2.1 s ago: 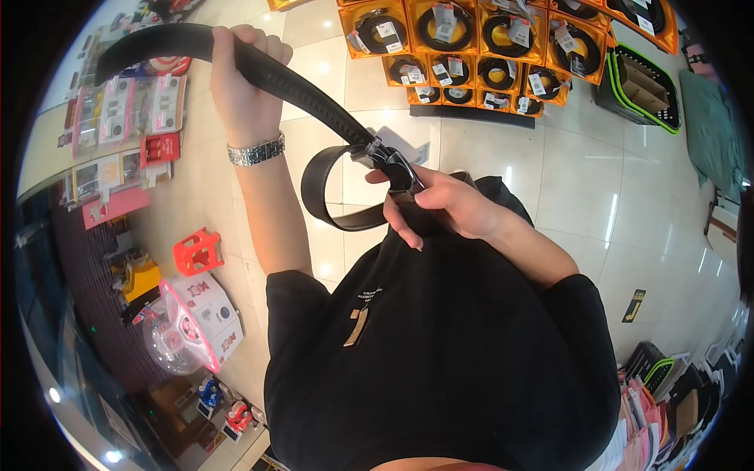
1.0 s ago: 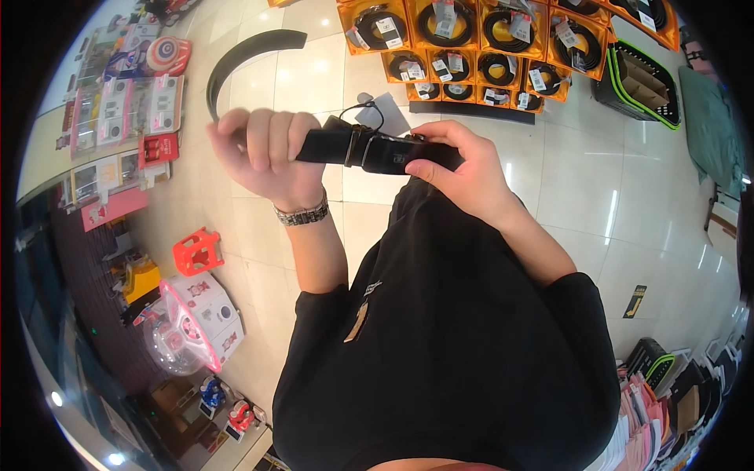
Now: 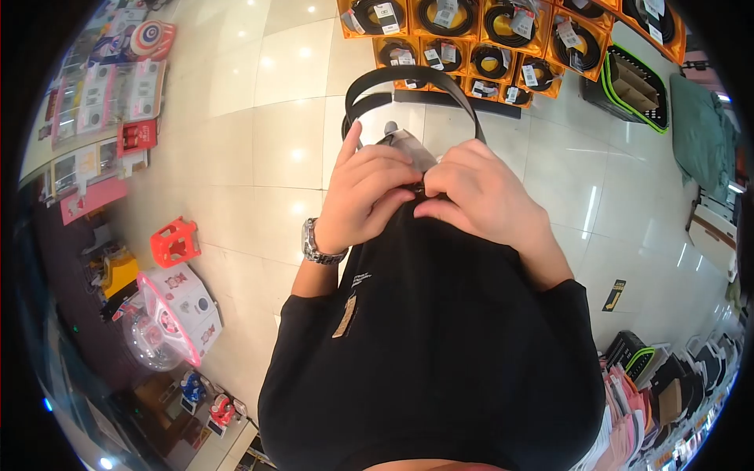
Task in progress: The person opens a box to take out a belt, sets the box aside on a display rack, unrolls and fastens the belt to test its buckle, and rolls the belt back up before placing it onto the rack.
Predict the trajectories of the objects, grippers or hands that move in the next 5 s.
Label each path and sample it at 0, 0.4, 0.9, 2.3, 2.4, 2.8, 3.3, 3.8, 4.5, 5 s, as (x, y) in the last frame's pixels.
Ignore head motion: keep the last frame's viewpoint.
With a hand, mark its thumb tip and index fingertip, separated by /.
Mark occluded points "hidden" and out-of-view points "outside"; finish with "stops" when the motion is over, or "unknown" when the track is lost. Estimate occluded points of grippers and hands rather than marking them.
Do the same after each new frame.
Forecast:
black leather belt with metal buckle: (415, 124) (406, 181) (413, 132) (341, 126) (341, 113) (313, 88) (333, 72) (311, 61) (335, 121) (339, 132)
left hand: (410, 190)/(413, 177) (368, 184)/(370, 179) (292, 124)/(305, 120) (335, 96)/(345, 60) (318, 83)/(327, 55) (260, 38)/(280, 23) outside outside outside (231, 1)/(245, 1)
right hand: (426, 206)/(435, 183) (435, 149)/(439, 131) (591, 131)/(579, 105) (332, 152)/(333, 89) (332, 122)/(347, 69) (404, 20)/(371, 59) (374, 23)/(312, 94) outside/(279, 71) (357, 99)/(307, 159) (356, 150)/(343, 191)

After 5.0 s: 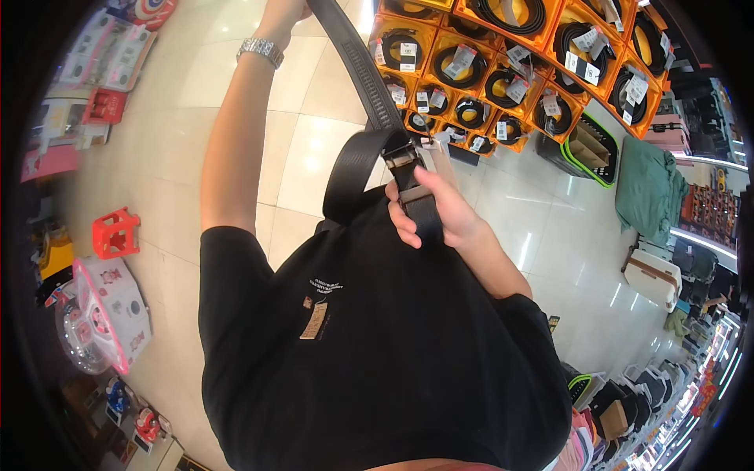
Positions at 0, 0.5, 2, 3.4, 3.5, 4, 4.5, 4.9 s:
black leather belt with metal buckle: (383, 147) (391, 110) (428, 149) (448, 167) (439, 174) (469, 197) (468, 182) (442, 173)
left hand: outside (291, 5)/outside (430, 179)/(432, 128) (392, 182)/(398, 142) (410, 191)/(420, 150) (362, 134)/(372, 113) (437, 198)/(424, 197) (409, 173)/(422, 168)
right hand: (418, 166)/(393, 198) (461, 165)/(469, 133) (433, 152)/(445, 115) (490, 187)/(498, 153) (463, 190)/(465, 155) (578, 199)/(577, 169) (447, 191)/(469, 151) (444, 215)/(445, 154)

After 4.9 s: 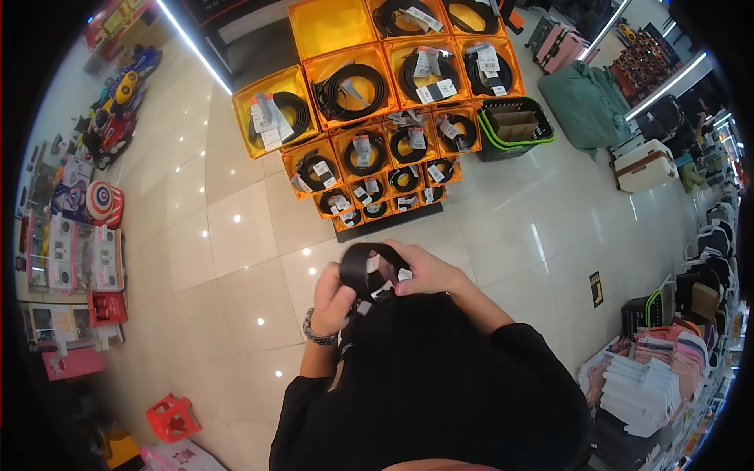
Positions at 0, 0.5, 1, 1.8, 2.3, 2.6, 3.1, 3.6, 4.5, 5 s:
black leather belt with metal buckle: (372, 270) (391, 268) (387, 266) (335, 259) (350, 250) (347, 243) (355, 261) (352, 250) (361, 235) (360, 247)
left hand: (348, 286)/(357, 275) (381, 278)/(385, 270) (375, 284)/(377, 273) (324, 266)/(318, 251) (347, 267)/(335, 253) (347, 258)/(336, 237) (363, 269)/(344, 246) (344, 258)/(332, 251) (348, 258)/(328, 236) (361, 260)/(344, 249)
right hand: (393, 294)/(371, 252) (385, 280)/(382, 254) (381, 289)/(379, 257) (346, 291)/(329, 239) (354, 243)/(355, 228) (344, 244)/(341, 227) (369, 251)/(356, 241) (363, 242)/(354, 224) (372, 210)/(364, 190) (363, 233)/(350, 215)

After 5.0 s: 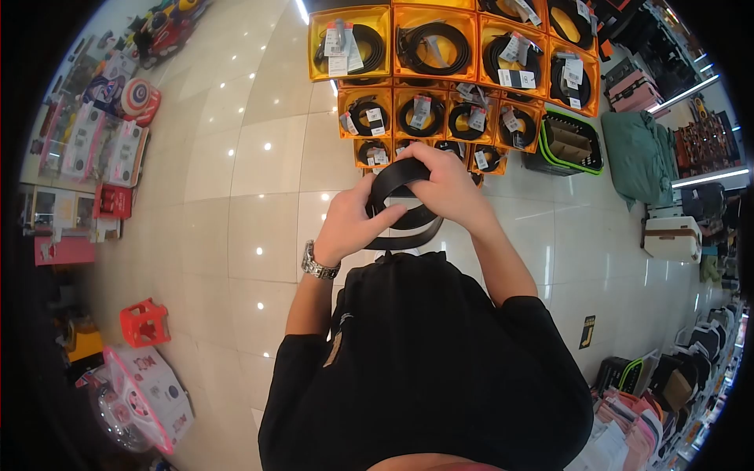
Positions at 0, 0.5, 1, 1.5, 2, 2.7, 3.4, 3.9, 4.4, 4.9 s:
black leather belt with metal buckle: (402, 197) (398, 188) (389, 180) (388, 191) (386, 204) (389, 207) (415, 183) (387, 192) (391, 187) (396, 191)
left hand: (398, 210)/(383, 194) (385, 201)/(372, 187) (371, 193)/(366, 179) (373, 202)/(363, 195) (376, 212)/(360, 204) (376, 210)/(362, 195) (372, 212)/(369, 194) (380, 197)/(379, 161) (376, 185)/(385, 164) (388, 194)/(387, 174)
right hand: (410, 183)/(402, 161) (414, 174)/(410, 161) (404, 167)/(401, 160) (399, 176)/(396, 155) (405, 184)/(390, 164) (411, 188)/(404, 168) (439, 171)/(431, 146) (393, 196)/(389, 169) (401, 193)/(400, 166) (410, 186)/(400, 168)

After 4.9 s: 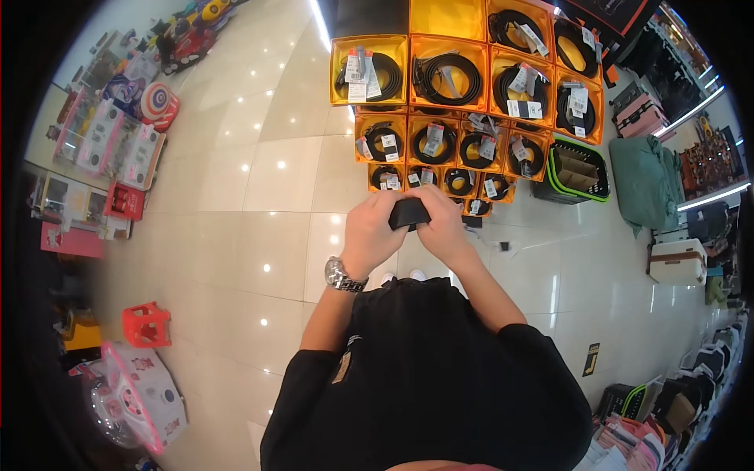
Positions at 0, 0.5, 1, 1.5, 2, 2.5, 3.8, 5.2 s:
black leather belt with metal buckle: (409, 214) (408, 209) (421, 213) (429, 204) (427, 188) (406, 193) (430, 188) (410, 189)
left hand: (401, 217)/(401, 198) (395, 212)/(395, 190) (411, 206)/(413, 185) (416, 195)/(421, 163) (410, 177)/(426, 144) (394, 171)/(397, 134) (406, 190)/(421, 187) (401, 209)/(405, 193)
right hand: (422, 210)/(413, 192) (419, 211)/(422, 194) (437, 207)/(437, 187) (440, 210)/(453, 159) (509, 176)/(482, 143) (439, 242)/(425, 204) (416, 226)/(425, 215) (430, 203)/(435, 207)

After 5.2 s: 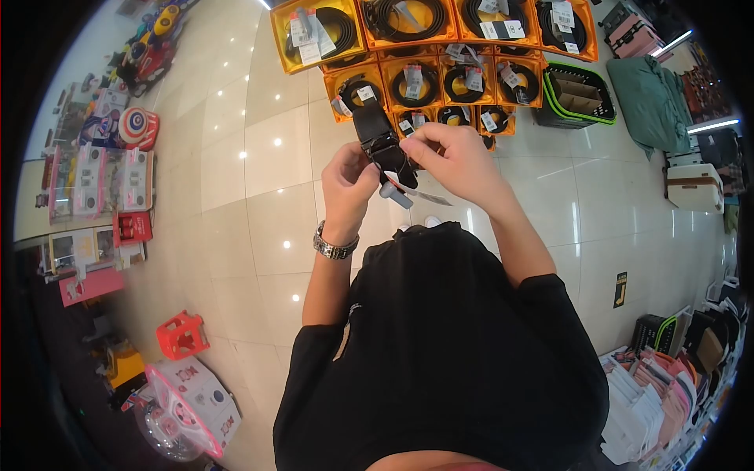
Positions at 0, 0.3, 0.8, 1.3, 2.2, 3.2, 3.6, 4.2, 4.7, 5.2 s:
black leather belt with metal buckle: (381, 141) (374, 141) (371, 146) (362, 161) (362, 156) (423, 57) outside outside stops
left hand: (375, 165)/(377, 146) (374, 168)/(369, 151) (373, 176)/(364, 157) (344, 173)/(350, 156) (306, 173)/(342, 154) (358, 55)/(365, 44) outside outside outside outside
right hand: (404, 152)/(414, 155) (406, 149)/(413, 147) (406, 161)/(414, 160) (404, 155)/(399, 172) (430, 174)/(425, 173) (451, 45)/(458, 32) outside outside outside outside

